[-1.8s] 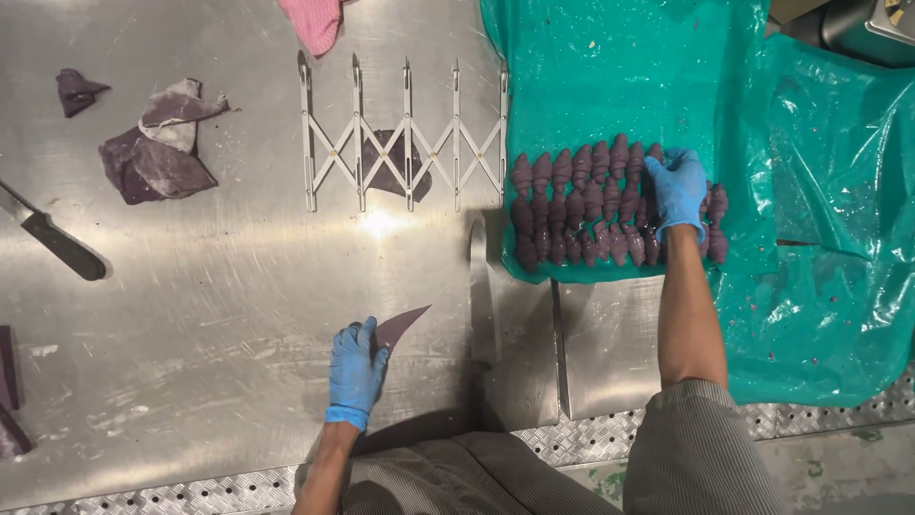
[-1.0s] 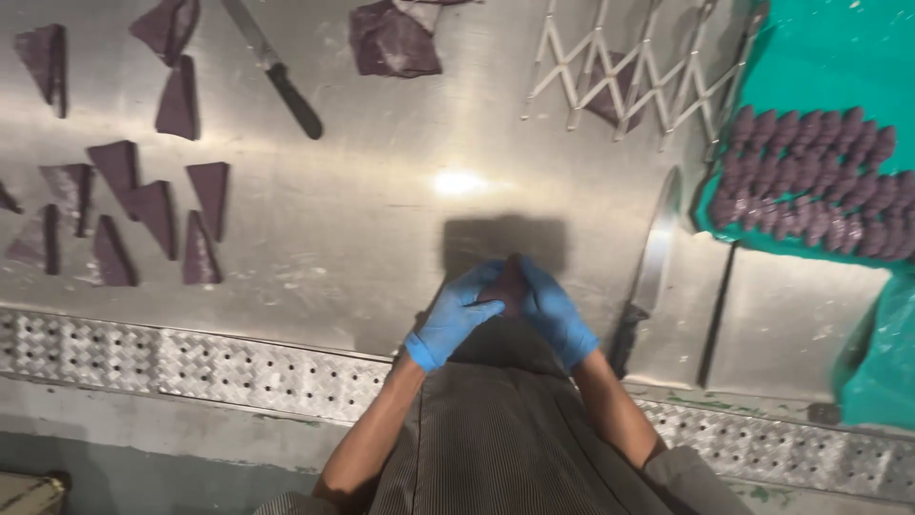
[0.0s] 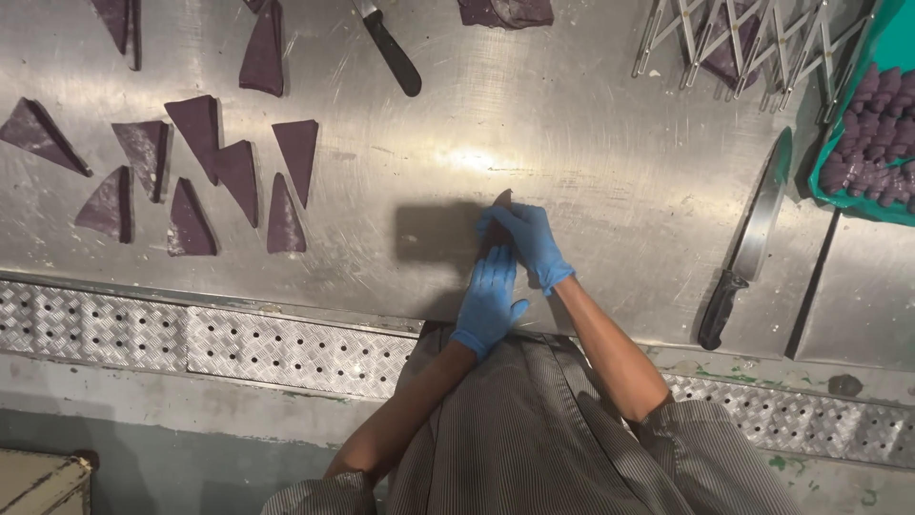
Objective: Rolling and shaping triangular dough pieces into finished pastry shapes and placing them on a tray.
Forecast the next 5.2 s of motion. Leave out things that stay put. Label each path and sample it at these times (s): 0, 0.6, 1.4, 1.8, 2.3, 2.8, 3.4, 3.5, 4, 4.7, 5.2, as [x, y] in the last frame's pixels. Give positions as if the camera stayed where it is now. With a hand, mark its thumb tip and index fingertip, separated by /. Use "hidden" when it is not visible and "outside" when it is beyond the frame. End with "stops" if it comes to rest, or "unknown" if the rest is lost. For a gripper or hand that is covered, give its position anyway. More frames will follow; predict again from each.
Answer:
purple dough piece: [499, 229] [498, 194] [503, 220] [498, 222] [500, 222] [498, 225] [501, 220] [500, 220] [503, 221] [502, 215] [503, 213]
left hand: [529, 304]/[510, 254] [537, 303]/[517, 255] [487, 275]/[482, 242] [475, 271]/[480, 251] [492, 253]/[496, 232] [481, 270]/[484, 255] [496, 256]/[490, 234] [495, 253]/[492, 230] [490, 256]/[492, 242] [495, 245]/[498, 228] [500, 240]/[498, 218]
right hand: [499, 209]/[487, 213] [495, 96]/[486, 107] [514, 278]/[523, 242] [518, 269]/[519, 251] [510, 255]/[512, 244] [511, 271]/[510, 252] [506, 257]/[515, 238] [504, 266]/[512, 248] [507, 258]/[508, 244] [506, 247]/[505, 230] [507, 241]/[506, 219]

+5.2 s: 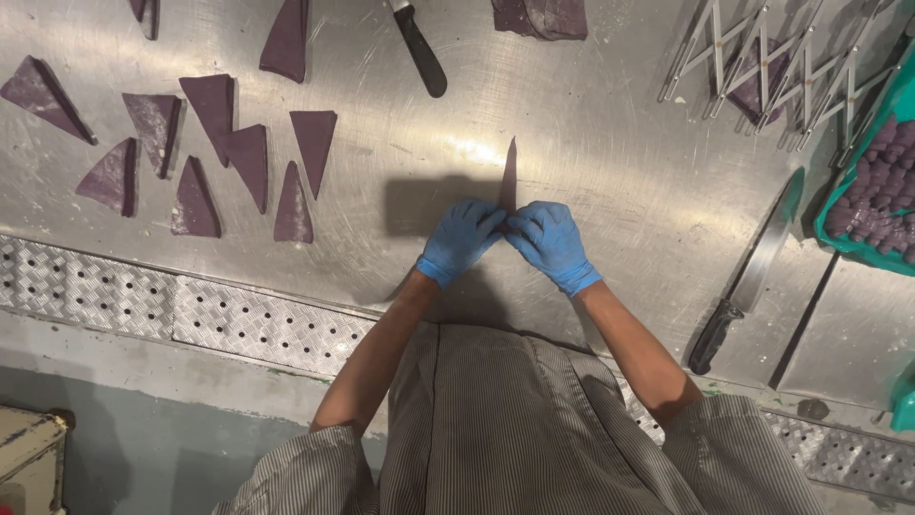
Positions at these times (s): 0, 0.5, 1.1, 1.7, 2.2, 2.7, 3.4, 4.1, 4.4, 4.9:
purple dough piece: [508, 209] [508, 210] [529, 199] [573, 229] [604, 248] [614, 265] [686, 261] [753, 239] outside outside
left hand: [501, 236]/[501, 213] [505, 232]/[511, 199] [515, 206]/[525, 196] [566, 248]/[577, 232] [590, 261]/[606, 237] [605, 275]/[617, 246] [679, 270]/[692, 242] [758, 232]/[743, 191] [668, 209]/[659, 188] [548, 201]/[549, 180]
right hand: [509, 237]/[511, 215] [510, 231]/[514, 207] [529, 219]/[533, 168] [583, 248]/[585, 190] [611, 259]/[622, 206] [629, 270]/[637, 221] [691, 265]/[711, 222] [773, 247]/[761, 234] outside outside

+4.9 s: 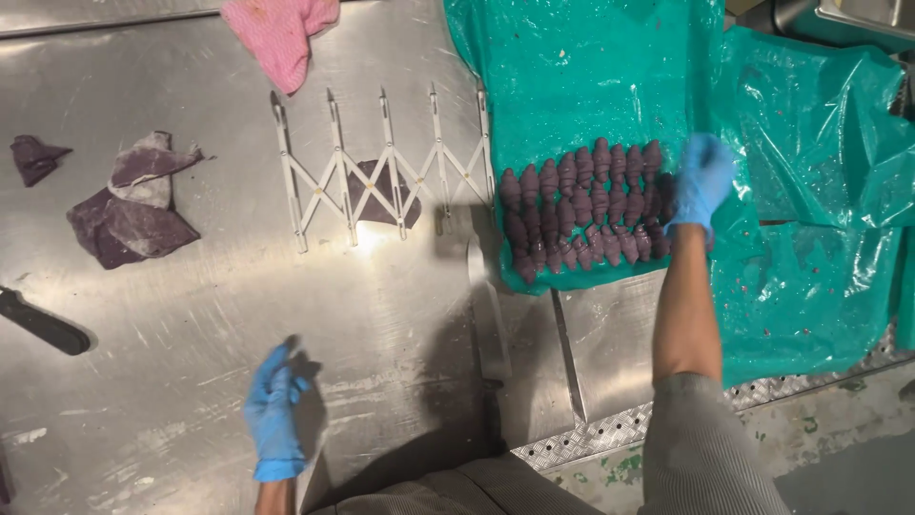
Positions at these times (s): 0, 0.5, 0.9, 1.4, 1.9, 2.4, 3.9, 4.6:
purple dough piece: outside outside [24, 456] [1, 506] [192, 513] [284, 438] [258, 439] [260, 439]
left hand: [286, 369]/[279, 349] [75, 474]/[72, 470] [54, 418]/[47, 393] [72, 460]/[68, 459] outside/[210, 504] [301, 439]/[309, 419] [271, 467]/[269, 441] [285, 446]/[282, 431]
right hand: [683, 146]/[686, 165] [318, 406]/[304, 393] [218, 477]/[209, 465] [201, 487]/[198, 473] [256, 441]/[250, 448] [293, 405]/[287, 399] [298, 420]/[299, 391] [304, 451]/[300, 442]

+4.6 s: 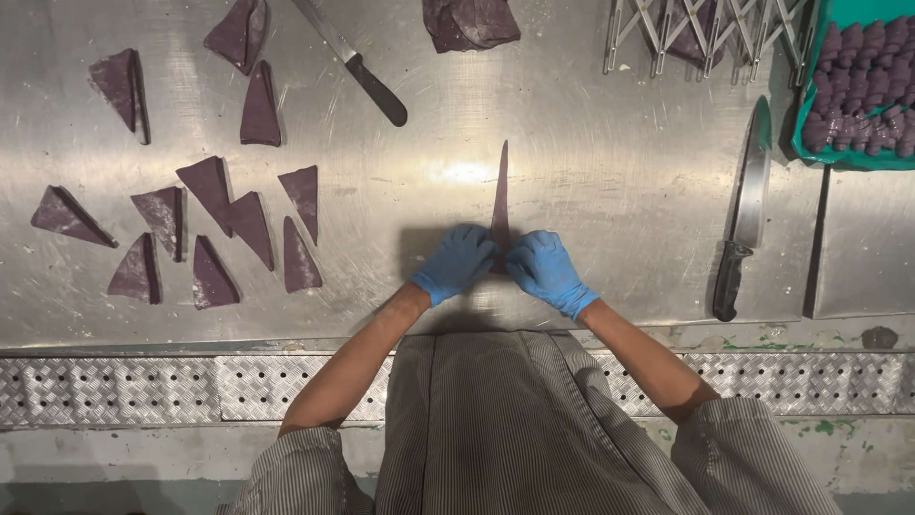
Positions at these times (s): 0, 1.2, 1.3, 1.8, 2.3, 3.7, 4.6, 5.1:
purple dough piece: [500, 229] [490, 224] [490, 226] [492, 225] [496, 216] [509, 224] [713, 213] [779, 197]
left hand: [490, 263]/[491, 247] [484, 256]/[482, 237] [486, 262]/[484, 241] [485, 264]/[484, 241] [489, 246]/[489, 222] [495, 238]/[512, 218] [707, 229]/[712, 194] [784, 211]/[784, 173]
right hand: [511, 269]/[509, 260] [494, 264]/[502, 246] [494, 273]/[498, 256] [497, 259]/[496, 243] [498, 244]/[501, 224] [517, 239]/[510, 192] [724, 220]/[727, 173] [785, 205]/[794, 163]

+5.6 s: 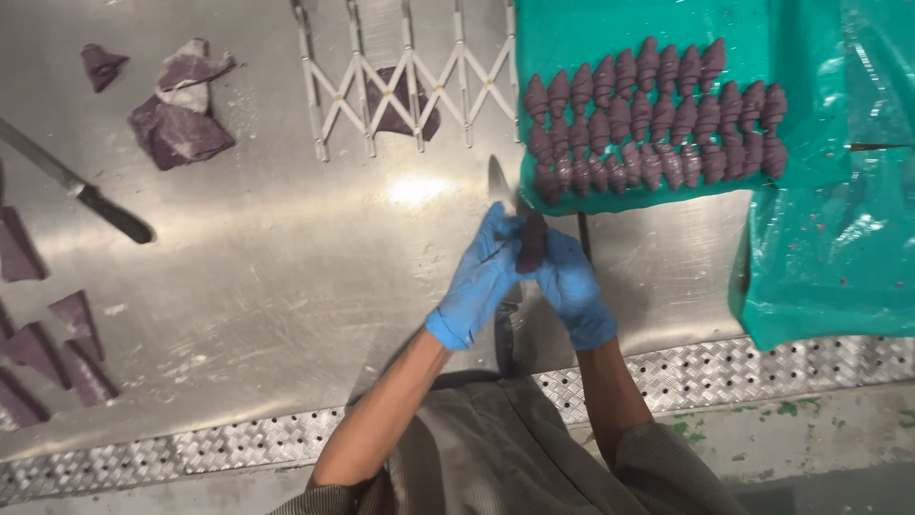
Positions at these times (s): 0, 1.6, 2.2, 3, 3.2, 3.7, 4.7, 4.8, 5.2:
purple dough piece: [76, 318] [76, 318] [131, 333] [261, 372] [286, 360] [294, 361] [257, 323] [257, 321] [257, 350]
left hand: [509, 249]/[498, 207] [118, 363]/[86, 345] [135, 314]/[134, 303] [272, 398]/[252, 367] [304, 366]/[305, 344] [301, 368]/[308, 356] [330, 403]/[309, 357] [330, 402]/[309, 357] [286, 395]/[273, 362]

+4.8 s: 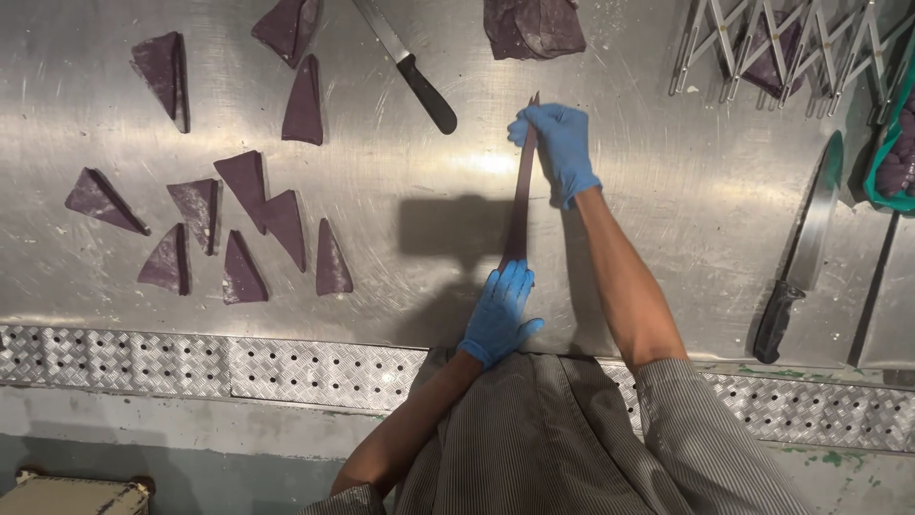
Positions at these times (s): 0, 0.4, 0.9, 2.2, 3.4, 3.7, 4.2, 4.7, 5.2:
purple dough piece: [519, 217] [520, 246] [517, 250] [514, 249] [516, 236] [518, 232] [526, 219] [592, 252] [761, 272]
left hand: [544, 323]/[528, 273] [506, 305]/[503, 267] [492, 286]/[491, 282] [512, 277]/[507, 253] [509, 260]/[510, 240] [511, 254]/[516, 228] [519, 228]/[524, 211] [586, 261]/[600, 243] [758, 276]/[770, 249]
right hand: [527, 111]/[520, 116] [535, 245]/[544, 217] [529, 292]/[530, 283] [517, 283]/[526, 266] [515, 261]/[516, 242] [519, 254]/[521, 231] [528, 239]/[535, 186] [597, 264]/[599, 218] [767, 280]/[784, 233]

